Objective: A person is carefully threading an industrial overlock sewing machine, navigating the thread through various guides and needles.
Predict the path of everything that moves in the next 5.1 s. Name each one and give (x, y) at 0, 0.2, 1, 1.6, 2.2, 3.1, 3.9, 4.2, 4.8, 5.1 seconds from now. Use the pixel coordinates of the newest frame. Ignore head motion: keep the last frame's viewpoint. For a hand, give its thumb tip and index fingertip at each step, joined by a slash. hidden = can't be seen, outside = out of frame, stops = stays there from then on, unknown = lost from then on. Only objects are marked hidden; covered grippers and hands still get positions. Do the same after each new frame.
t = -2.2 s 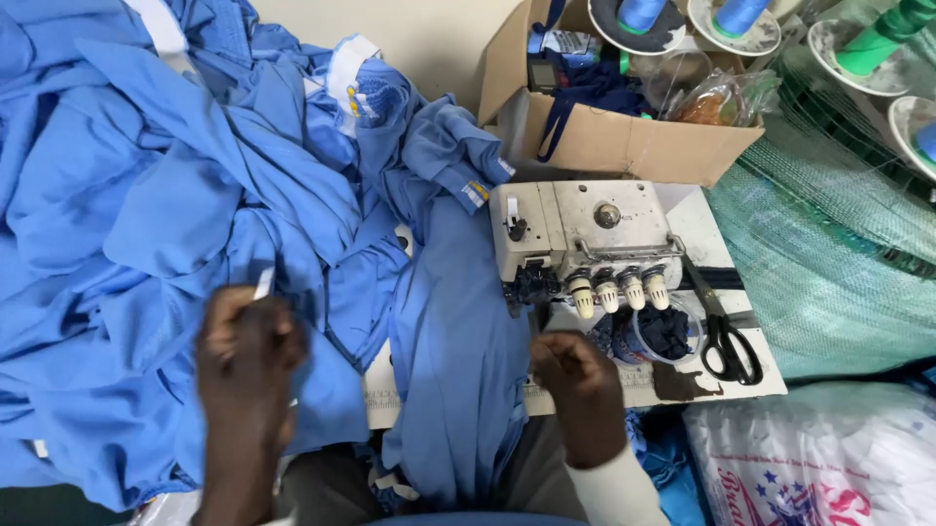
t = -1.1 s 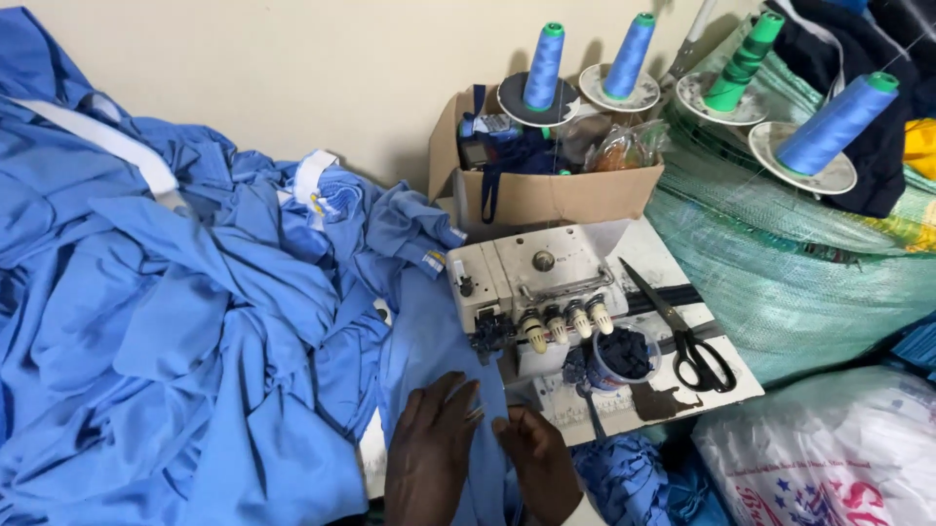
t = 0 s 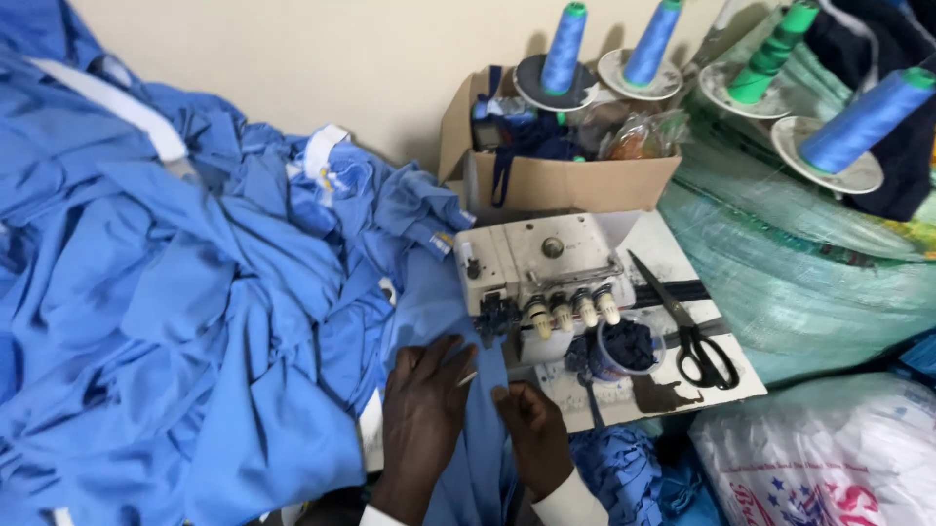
black scissors: (687, 330) (687, 330) (687, 330) (687, 330) (687, 330) (687, 330) (692, 322) (756, 411) (452, 480) (412, 430)
metal tweezers: (467, 378) (465, 381) (442, 362) (443, 317) hidden hidden (338, 373) (334, 375) (337, 364) (342, 364)
light blue garment with white band: (461, 365) (459, 366) (464, 390) (469, 395) (420, 404) (356, 388) (352, 439) stops
left hand: (461, 384)/(472, 346) (463, 382)/(469, 350) (442, 355)/(447, 333) (450, 319)/(448, 307) (366, 303)/(374, 291) (342, 389)/(368, 360) (360, 372)/(353, 386) (364, 370)/(333, 393) (361, 363)/(359, 377) (365, 356)/(362, 375)
right hand: (499, 385)/(503, 413) (495, 392)/(502, 424) (494, 403)/(495, 430) (493, 399)/(502, 425) (452, 409)/(440, 401) (462, 473)/(446, 449) (718, 359)/(718, 348) (744, 456)/(749, 446) outside (434, 466)/(423, 489)

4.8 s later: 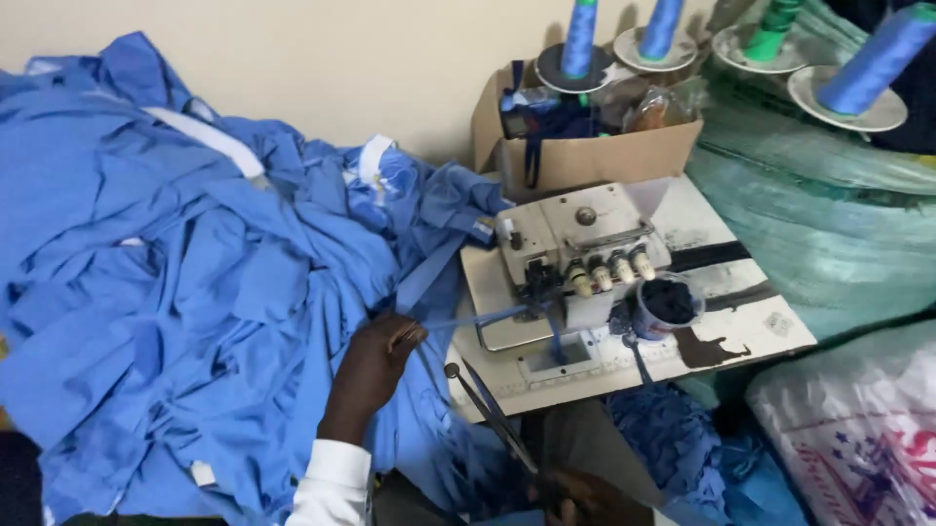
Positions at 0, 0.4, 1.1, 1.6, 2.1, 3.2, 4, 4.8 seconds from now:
black scissors: (509, 438) (470, 391) (752, 416) (741, 295) (731, 302) stops
metal tweezers: (401, 336) (406, 334) hidden hidden hidden hidden hidden (504, 337)
light blue garment with white band: (414, 409) (416, 406) (269, 362) (253, 345) stops
crumpled blue garment with yellow label: (446, 202) (446, 202) (446, 202) (446, 202) (446, 202) (446, 202) (426, 196) (418, 202)
sewing machine metal cloth plate: (493, 300) (493, 300) (493, 300) (493, 300) (493, 300) (493, 300) (493, 300) (402, 281)
left hand: (421, 334)/(420, 347) (424, 326)/(422, 343) (146, 215)/(145, 217) (361, 282)/(372, 285) (471, 348)/(466, 332) (475, 303)/(487, 283) (384, 217)/(393, 199) (501, 348)/(490, 323)
right hand: (563, 488)/(538, 491) (492, 416)/(484, 441) (477, 325)/(475, 326) (743, 337)/(752, 341) (569, 348)/(559, 323) (545, 316)/(552, 314) (569, 368)/(564, 351) (549, 364)/(544, 347)

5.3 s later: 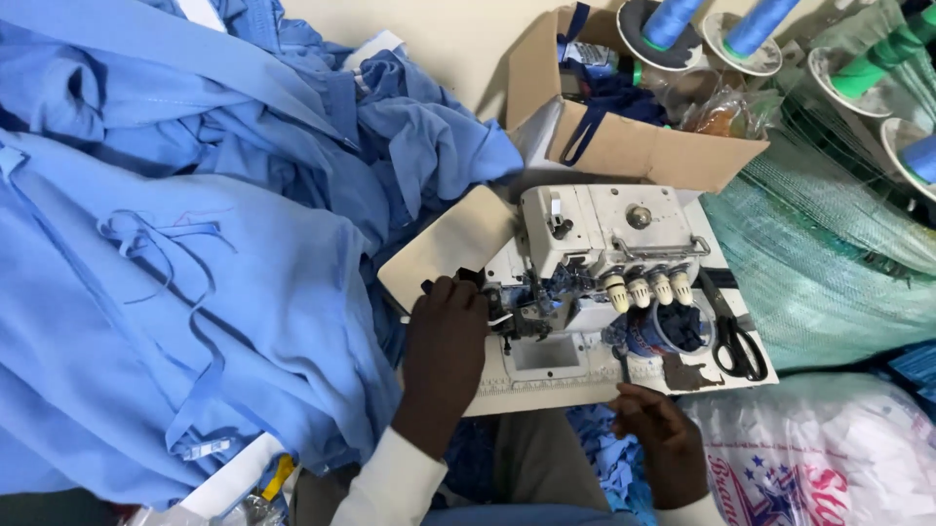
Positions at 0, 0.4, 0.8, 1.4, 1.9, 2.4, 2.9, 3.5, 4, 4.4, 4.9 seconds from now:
metal tweezers: (500, 319) (482, 315) (479, 320) (475, 329) (457, 244) (438, 149) (484, 336) hidden hidden hidden (507, 414)
crumpled blue garment with yellow label: (442, 142) (442, 142) (442, 142) (442, 142) (442, 142) (430, 123) (438, 136) stops
sewing machine white front cover: (594, 316) (594, 316) (594, 316) (594, 316) (594, 316) (594, 316) (594, 316) (594, 316) (584, 328) (600, 356) (621, 352)
left hand: (471, 318)/(480, 307) (452, 314)/(470, 316) (448, 274)/(455, 273) (479, 336)/(480, 313) (480, 273)/(477, 291) (452, 148)/(461, 156) (487, 330)/(497, 307) (485, 334)/(496, 300) (592, 356)/(578, 310) (604, 392)/(599, 375) (530, 395)/(530, 388)
right hand: (624, 401)/(618, 388) (637, 435)/(602, 415) (730, 375)/(719, 376) (732, 267)/(729, 263) (683, 264)/(676, 247) (690, 255)/(690, 268) (647, 236)/(647, 238) (633, 225)/(626, 221) (625, 257)/(632, 266) (632, 253)/(633, 237) (754, 324)/(727, 344)

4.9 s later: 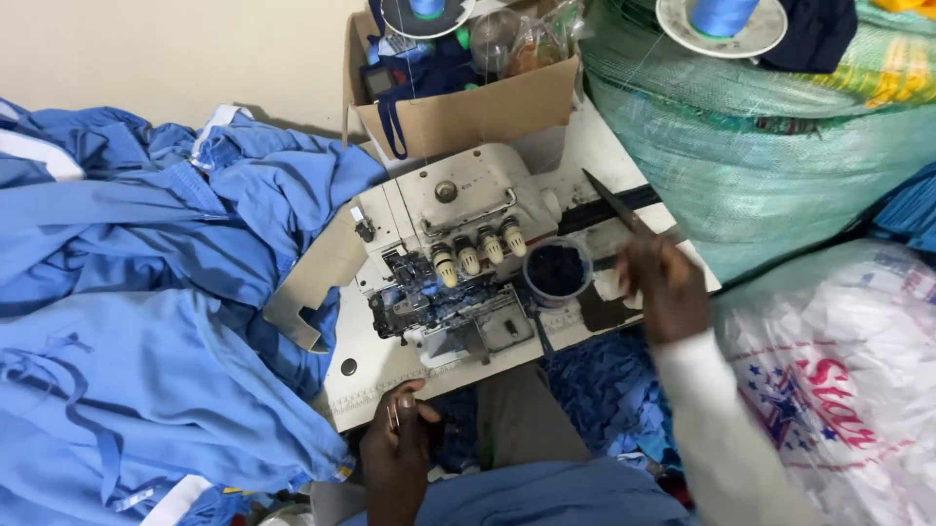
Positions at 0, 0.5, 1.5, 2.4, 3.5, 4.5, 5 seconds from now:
metal tweezers: (395, 415) (406, 422) (401, 425) (454, 379) hidden hidden hidden
left hand: (407, 394)/(426, 383) (421, 395)/(437, 382) (417, 402)/(433, 392) (456, 375)/(487, 351) (409, 352)/(411, 349) (410, 354)/(413, 351) (451, 332)/(460, 339)
right hand: (635, 252)/(624, 279) (441, 298)/(440, 285) (476, 314)/(473, 308) (477, 393)/(465, 398) (483, 323)/(479, 313) (497, 348)/(478, 337) (499, 356)/(482, 346)

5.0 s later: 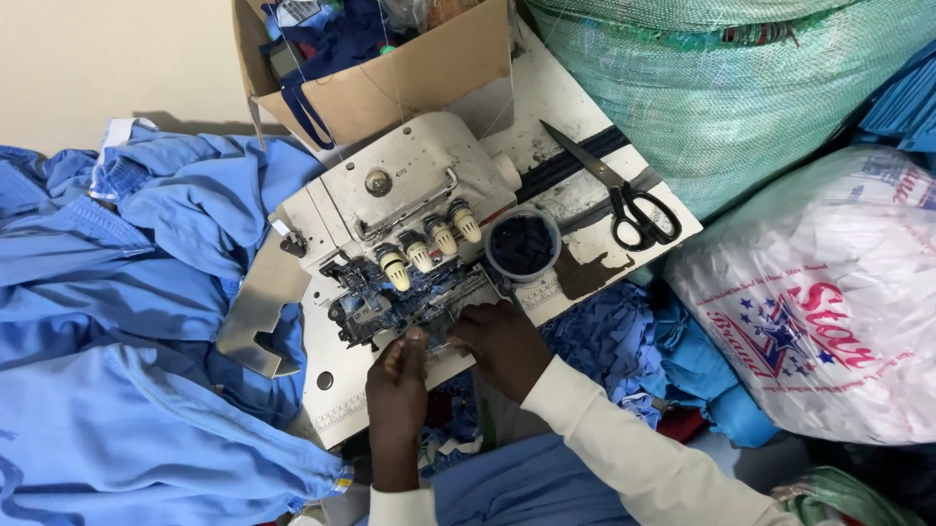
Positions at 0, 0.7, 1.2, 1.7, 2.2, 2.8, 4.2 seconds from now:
left hand: (414, 335)/(428, 337) (423, 377)/(435, 377) (413, 490)/(423, 487) (373, 400)/(393, 384) (273, 458)/(299, 441) (288, 461)/(313, 444) (306, 455)/(332, 443)
right hand: (474, 346)/(454, 339) (478, 347)/(469, 334) (460, 482)/(460, 487) (492, 447)/(481, 416) (478, 316)/(472, 314) (484, 310)/(483, 275) (430, 309)/(423, 310)

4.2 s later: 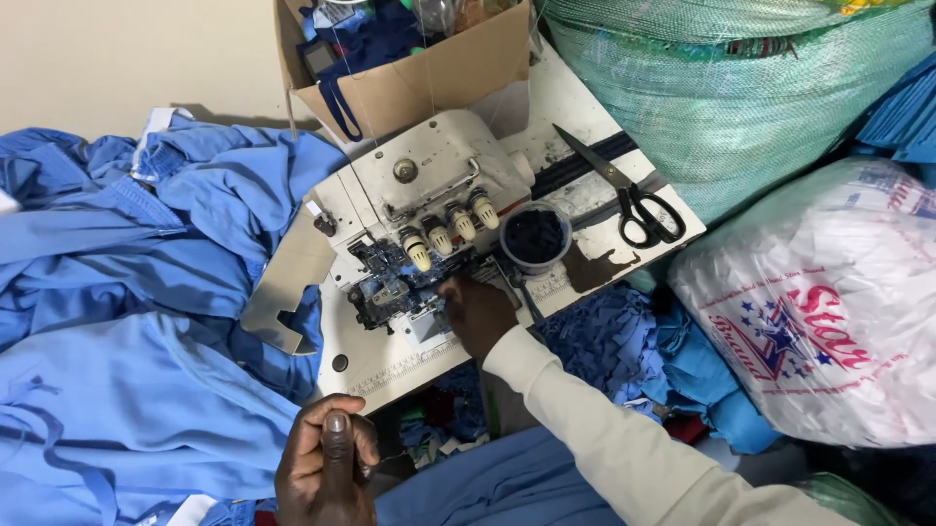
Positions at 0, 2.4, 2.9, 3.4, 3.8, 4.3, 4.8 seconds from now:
metal tweezers: hidden hidden hidden hidden (607, 339) (583, 358) (581, 364)
right hand: (447, 293)/(439, 296) (522, 297)/(514, 303) (679, 379)/(663, 380) (676, 464)/(667, 459) (522, 351)/(515, 360) (492, 367)/(479, 372) (492, 371)/(478, 385)

